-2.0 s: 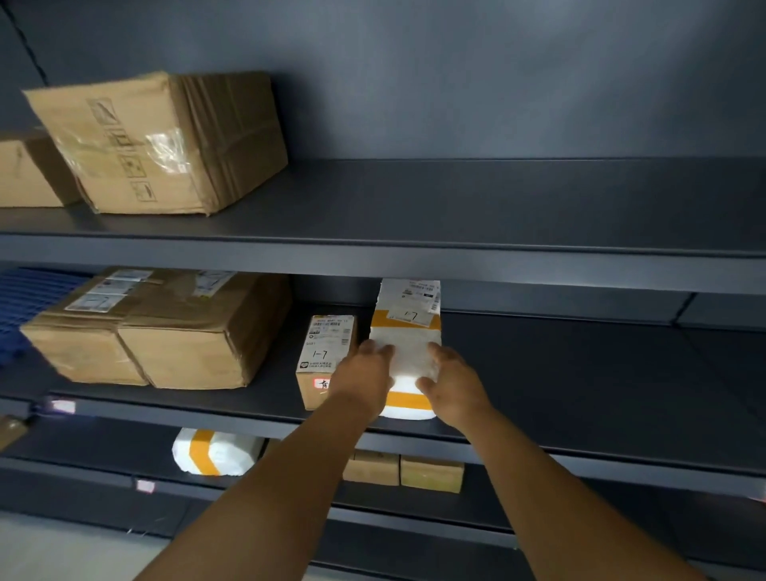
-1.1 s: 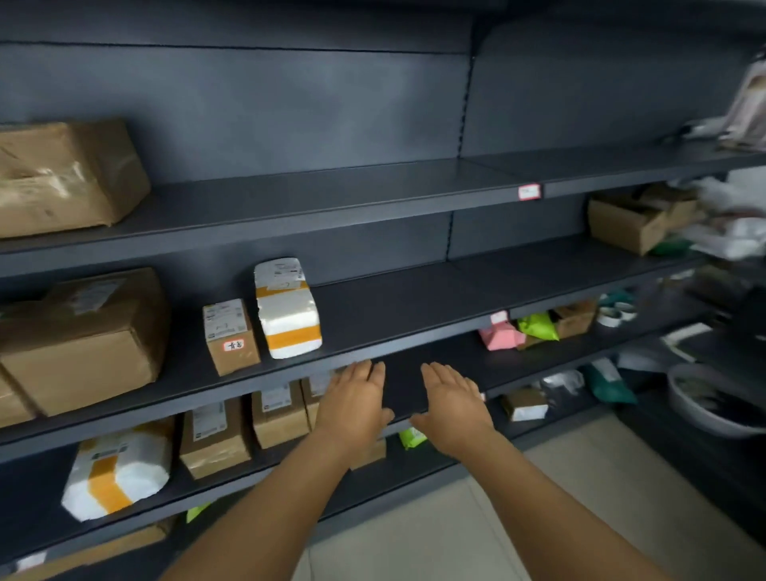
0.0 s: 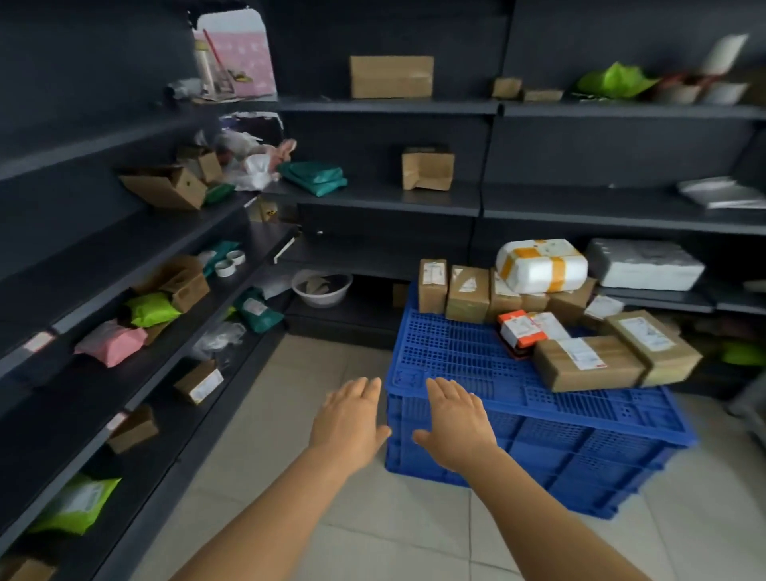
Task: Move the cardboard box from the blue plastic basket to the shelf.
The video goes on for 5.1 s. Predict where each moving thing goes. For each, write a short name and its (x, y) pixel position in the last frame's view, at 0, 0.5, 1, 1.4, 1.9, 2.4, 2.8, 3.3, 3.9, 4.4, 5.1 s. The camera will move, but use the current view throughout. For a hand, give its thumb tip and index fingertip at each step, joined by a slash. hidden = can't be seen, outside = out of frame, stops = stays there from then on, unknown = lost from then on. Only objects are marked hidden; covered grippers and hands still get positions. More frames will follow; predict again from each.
long flat cardboard box: (589, 362) (589, 362) (589, 362) (589, 362) (588, 359) (589, 370) (582, 378) (582, 322) (422, 275) (156, 356) outside
left hand: (392, 415)/(379, 363) (535, 381)/(518, 339) (569, 353)/(562, 324) (564, 340)/(559, 320) (565, 357)/(565, 335) (560, 379)/(561, 354) (566, 391)/(556, 368) (579, 359)/(551, 322) (428, 336)/(394, 294) (178, 432)/(106, 397) outside
right hand: (413, 421)/(430, 367) (557, 395)/(576, 356) (598, 373)/(618, 351) (583, 353)/(603, 349) (570, 366)/(590, 373) (567, 387)/(599, 383) (569, 393)/(600, 397) (596, 363)/(621, 333) (448, 327)/(463, 276) (208, 412)/(217, 338) outside

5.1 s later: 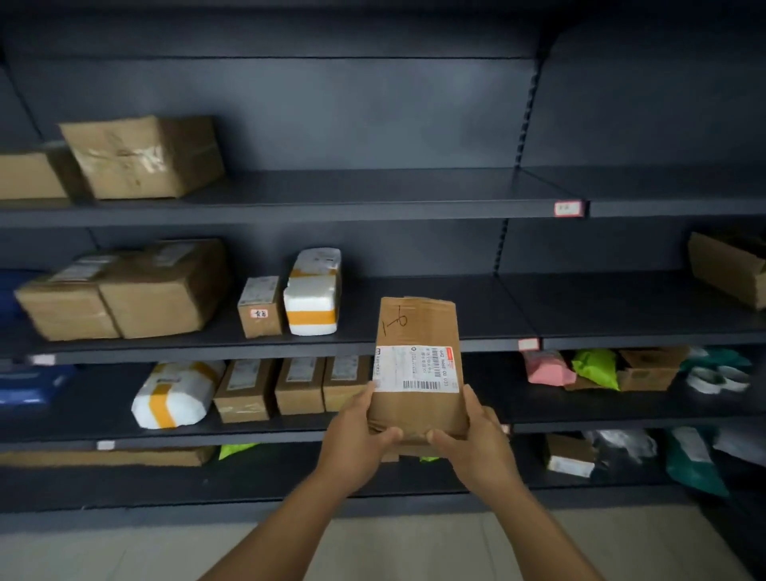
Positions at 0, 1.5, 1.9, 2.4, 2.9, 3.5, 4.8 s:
long flat cardboard box: (416, 370) (255, 205) (250, 167) (249, 159) (245, 163) (245, 163) hidden
left hand: (402, 427)/(375, 373) (232, 279)/(195, 221) (227, 168)/(217, 141) (224, 160)/(226, 145) (270, 193)/(260, 143) (384, 358)/(389, 284) unknown
right hand: (428, 427)/(456, 378) (281, 272)/(315, 212) (269, 167)/(271, 140) (261, 155)/(260, 138) (278, 201)/(298, 149) (386, 372)/(438, 303) unknown

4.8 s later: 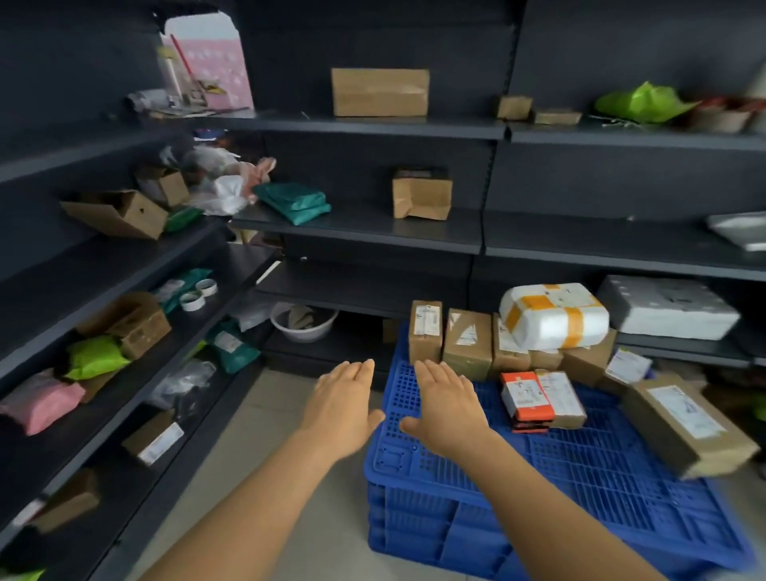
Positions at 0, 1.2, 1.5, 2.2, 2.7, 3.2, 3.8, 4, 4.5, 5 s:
small narrow cardboard box: (425, 332) (425, 332) (423, 328) (425, 365) (445, 401) (469, 403) (470, 407) (460, 409) (390, 370) (157, 387)
small orange box: (527, 400) (527, 400) (527, 400) (527, 400) (527, 400) (523, 396) (508, 405) (500, 405) (433, 362) (248, 352)
left hand: (387, 400)/(371, 345) (428, 337)/(417, 314) (425, 339)/(417, 321) (431, 375)/(412, 355) (454, 416)/(439, 396) (473, 413)/(451, 390) (474, 417)/(465, 399) (465, 418)/(459, 398) (388, 392)/(382, 364) (117, 448)/(104, 417)
right hand: (398, 412)/(418, 350) (434, 341)/(455, 323) (427, 339)/(444, 321) (433, 375)/(447, 357) (455, 414)/(467, 401) (513, 413)/(545, 391) (509, 411)/(515, 406) (507, 413)/(508, 404) (451, 368)/(448, 352) (268, 374)/(262, 343)

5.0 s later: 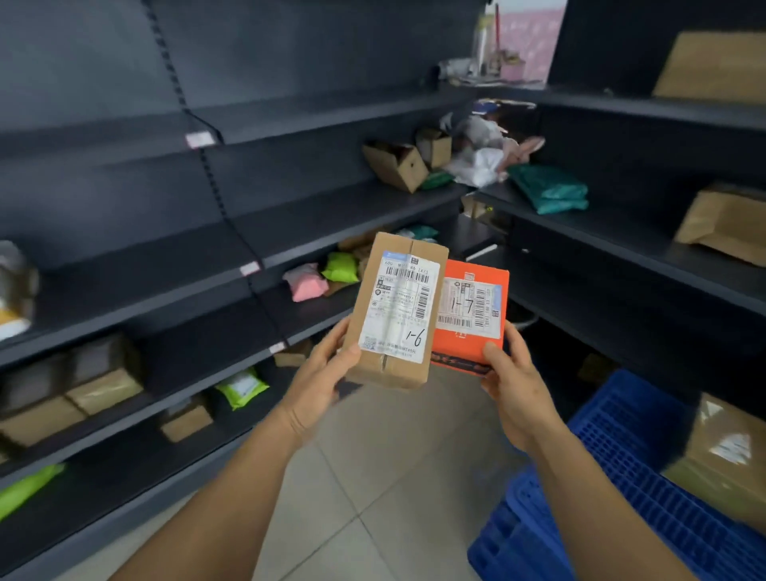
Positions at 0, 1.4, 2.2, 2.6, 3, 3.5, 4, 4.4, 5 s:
small narrow cardboard box: (396, 309) outside outside outside outside stops
small orange box: (469, 316) outside outside outside outside outside (56, 277) (65, 273) (68, 277)
left hand: (368, 339)/(366, 312) outside outside outside outside outside (38, 288)/(23, 266) (43, 285)/(45, 265) (127, 280)/(117, 248)
right hand: (483, 346)/(489, 315) (23, 102)/(24, 78) outside outside outside (8, 226)/(24, 214) (72, 281)/(69, 265) (86, 292)/(80, 263) (144, 295)/(154, 258)

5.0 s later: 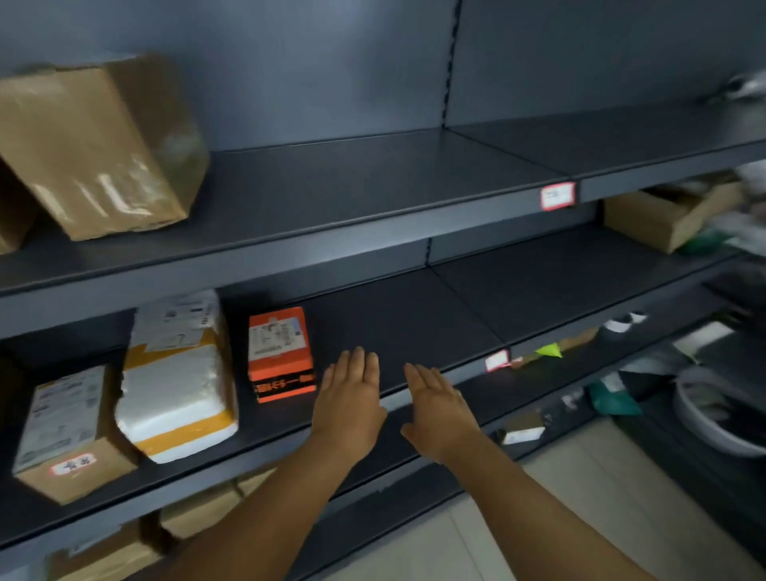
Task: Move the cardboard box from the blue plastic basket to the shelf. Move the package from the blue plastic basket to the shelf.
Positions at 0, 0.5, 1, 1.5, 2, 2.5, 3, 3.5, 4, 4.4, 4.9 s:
left hand: (384, 396)/(371, 339) outside/(718, 481) outside unknown
right hand: (402, 419)/(410, 355) outside outside unknown

